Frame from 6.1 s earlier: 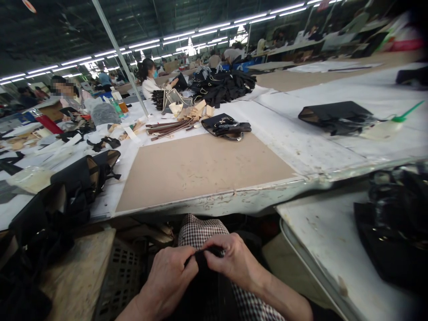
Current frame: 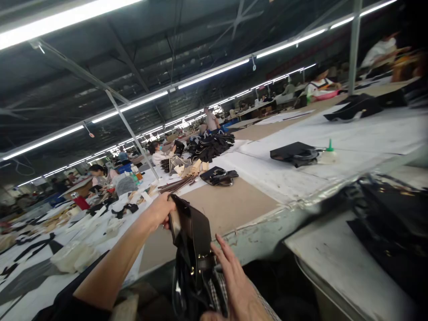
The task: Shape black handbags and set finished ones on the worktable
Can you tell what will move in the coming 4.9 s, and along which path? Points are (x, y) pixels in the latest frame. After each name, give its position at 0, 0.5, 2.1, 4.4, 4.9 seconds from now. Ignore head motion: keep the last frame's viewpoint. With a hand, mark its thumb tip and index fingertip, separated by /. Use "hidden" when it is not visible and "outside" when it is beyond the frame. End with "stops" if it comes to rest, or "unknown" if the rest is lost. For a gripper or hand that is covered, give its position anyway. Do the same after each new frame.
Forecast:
black handbag with gold clasp: (194, 254) outside (238, 314) outside outside
left hand: (175, 209)/(177, 202) (209, 262)/(206, 259) (202, 314)/(208, 305) unknown
right hand: (211, 306)/(212, 246) outside/(249, 294) outside (206, 291)/(211, 290) (208, 286)/(212, 287)

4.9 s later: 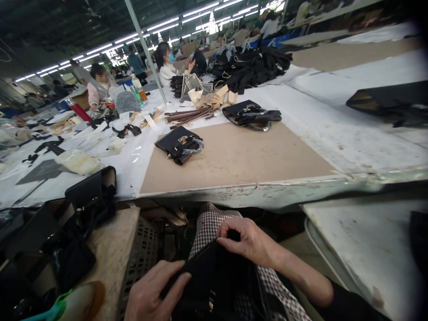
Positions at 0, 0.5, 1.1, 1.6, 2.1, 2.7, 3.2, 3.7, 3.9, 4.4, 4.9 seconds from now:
black handbag with gold clasp: (213, 284) (215, 282) (218, 278) (226, 275) (232, 283) (238, 301) outside outside (254, 298) outside outside
left hand: (186, 276)/(188, 268) (190, 260)/(189, 273) (198, 255)/(195, 271) (211, 252)/(199, 264) (216, 262)/(201, 273) (226, 266)/(207, 281) (194, 311)/outside (259, 279)/(254, 259) (245, 263)/(247, 255) (233, 288)/(235, 271) (253, 295)/(255, 297)
right hand: (220, 239)/(224, 242) (224, 242)/(228, 245) (227, 242)/(231, 245) (232, 250)/(236, 248) (237, 247)/(243, 248) (246, 264)/(255, 250) (249, 268)/(258, 256) (266, 272)/(270, 259) outside/(287, 248) outside/(324, 276) outside

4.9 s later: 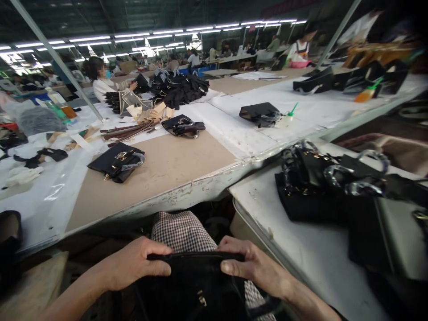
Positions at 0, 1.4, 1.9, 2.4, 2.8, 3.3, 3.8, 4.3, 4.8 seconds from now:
left hand: (172, 271)/(177, 273) (172, 260)/(176, 251) (178, 263)/(179, 262) (178, 263)/(179, 258) (180, 264)/(180, 267) (175, 259)/(176, 251) (183, 262)/(176, 269) (188, 264)/(183, 275) (181, 262)/(174, 268)
right hand: (224, 267)/(220, 271) (217, 271)/(215, 266) (227, 274)/(227, 265) (232, 270)/(229, 277) (227, 280)/(235, 285) (220, 254)/(229, 260) (215, 259)/(206, 263) (199, 267)/(216, 279) (214, 262)/(227, 278)

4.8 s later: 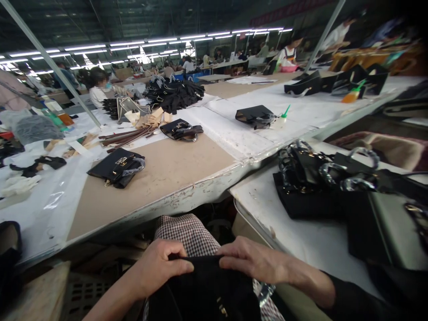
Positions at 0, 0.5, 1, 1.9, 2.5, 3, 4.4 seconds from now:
black handbag with gold clasp: (204, 291) (205, 292) (206, 287) (204, 285) (186, 284) (190, 280) (188, 291)
left hand: (189, 264)/(182, 271) (188, 266)/(186, 273) (181, 269)/(184, 259) (178, 258)/(170, 270) (162, 294)/(174, 272) (176, 256)/(175, 264) (167, 261)/(163, 284)
right hand: (222, 262)/(236, 278) (228, 264)/(242, 284) (191, 273)/(176, 267) (188, 259)/(197, 263) (189, 255)/(184, 258) (178, 252)/(175, 254) (177, 261)/(172, 264)

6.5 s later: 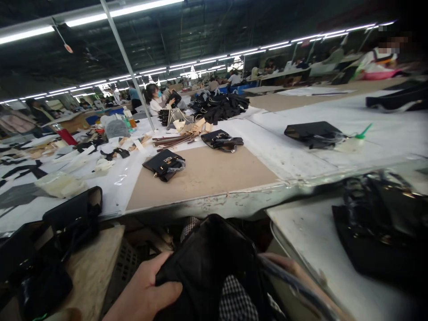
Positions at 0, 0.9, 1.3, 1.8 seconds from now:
black handbag with gold clasp: (211, 267) (190, 256) (184, 261) (182, 268)
left hand: (183, 287)/(190, 274) (167, 255)/(171, 256) (167, 258)/(171, 260) (175, 251)/(177, 259)
right hand: (262, 261)/(254, 258) (192, 234)/(196, 236) (191, 235)/(195, 236) (190, 240)/(190, 236)

